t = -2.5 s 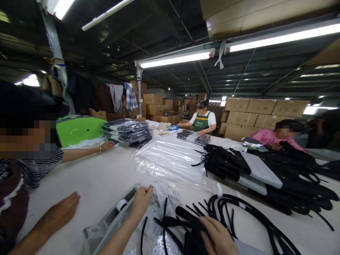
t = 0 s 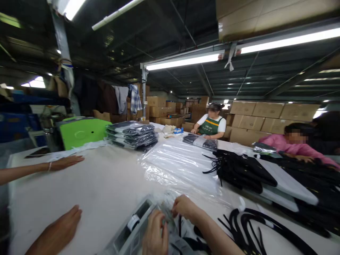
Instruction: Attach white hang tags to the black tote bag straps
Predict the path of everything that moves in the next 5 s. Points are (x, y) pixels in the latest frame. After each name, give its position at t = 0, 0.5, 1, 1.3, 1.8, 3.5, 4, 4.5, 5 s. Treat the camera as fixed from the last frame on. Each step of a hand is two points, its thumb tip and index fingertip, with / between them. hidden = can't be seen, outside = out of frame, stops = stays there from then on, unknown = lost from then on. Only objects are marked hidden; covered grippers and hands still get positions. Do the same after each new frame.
white barcode hang tag: hidden hidden (261, 240) hidden hidden outside outside outside outside
left hand: (162, 222)/(163, 213) (161, 191)/(163, 204) (163, 196)/(152, 193) (231, 248)/(233, 248) outside outside unknown
right hand: (168, 208)/(173, 214) (186, 203)/(181, 203) (257, 220)/(266, 234) outside outside outside unknown

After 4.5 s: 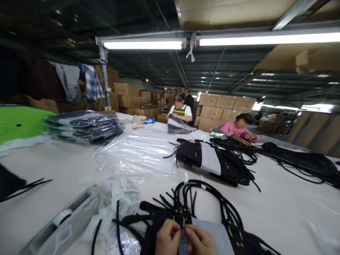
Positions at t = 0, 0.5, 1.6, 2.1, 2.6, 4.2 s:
white barcode hang tag: (184, 244) (186, 252) (182, 251) (183, 249) (184, 246) hidden
left hand: (179, 230)/(180, 234) (179, 226)/(181, 229) (181, 234)/(185, 243) (180, 234)/(185, 244) (180, 236)/(183, 248) unknown

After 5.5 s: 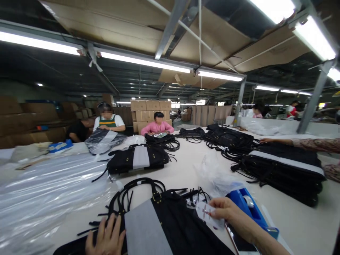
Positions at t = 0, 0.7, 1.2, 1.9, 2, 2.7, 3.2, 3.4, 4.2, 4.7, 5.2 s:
black tote bag with white paper band: (149, 230) (149, 230) (149, 230) (149, 230) (149, 230) (149, 228) (147, 224) (147, 225) (138, 233) (141, 230) (144, 233)
small glossy white hang tag: (208, 214) (170, 248) outside hidden hidden hidden hidden hidden (128, 248) (128, 244) (117, 239)
left hand: (121, 231)/(121, 216) (142, 245)/(148, 246) outside (102, 228)/(107, 226) (111, 228)/(110, 225) (109, 227)/(113, 221) (108, 232)/(113, 223) (109, 231)/(112, 224) (92, 236)/(99, 232) (99, 233)/(105, 228) (98, 227)/(98, 230)
right hand: (212, 214)/(207, 213) (172, 248)/(172, 249) outside/(149, 240) (118, 221)/(124, 229) (119, 221)/(124, 230) (116, 224)/(117, 231) (116, 222)/(117, 230) (116, 222)/(118, 230) (105, 227)/(102, 232) (107, 222)/(105, 229) (120, 238)/(122, 226)

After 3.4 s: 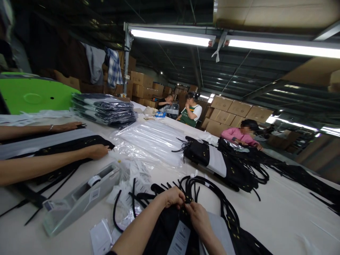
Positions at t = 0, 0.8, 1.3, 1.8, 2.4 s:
black tote bag with white paper band: (207, 237) (201, 236) (203, 237) (208, 246) (208, 246)
small glossy white hang tag: hidden (194, 244) (193, 238) (188, 224) (182, 218)
left hand: (181, 206)/(186, 204) (173, 198)/(177, 199) (175, 199)/(179, 200) (180, 198)/(179, 199) (178, 221)/(175, 219)
right hand: (188, 205)/(187, 213) (180, 200)/(176, 200) (181, 197)/(178, 200) (189, 224)/(190, 213) (180, 217)/(183, 220)

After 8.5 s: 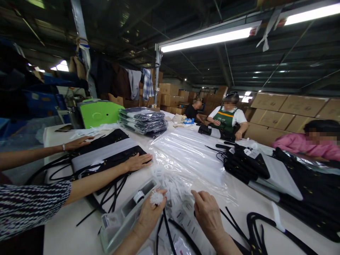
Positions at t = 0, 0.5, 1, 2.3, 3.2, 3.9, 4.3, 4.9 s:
left hand: (164, 198)/(166, 195) (167, 196)/(166, 195) (167, 197)/(166, 197) (237, 253)/outside (245, 253)/outside (242, 244)/(246, 254) outside outside
right hand: (198, 199)/(191, 193) (206, 206)/(198, 205) (178, 200)/(174, 204) outside outside outside outside outside

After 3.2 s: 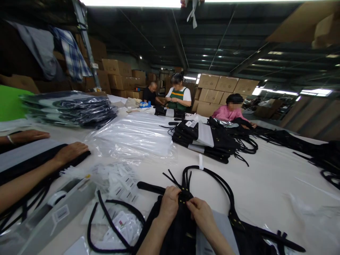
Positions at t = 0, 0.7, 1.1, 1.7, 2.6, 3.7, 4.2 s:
white barcode hang tag: hidden (212, 235) (186, 211) (181, 220) (182, 214) (182, 219) (183, 222)
left hand: (175, 194)/(183, 194) (173, 189)/(175, 194) (177, 192)/(178, 194) (185, 198)/(183, 201) (179, 199)/(182, 200) (183, 201)/(187, 206) (183, 203)/(187, 209)
right hand: (188, 201)/(186, 207) (195, 209)/(195, 204) (205, 215)/(192, 206) (187, 206)/(189, 209) (193, 198)/(193, 200) (190, 199)/(188, 205) (189, 199)/(188, 206)

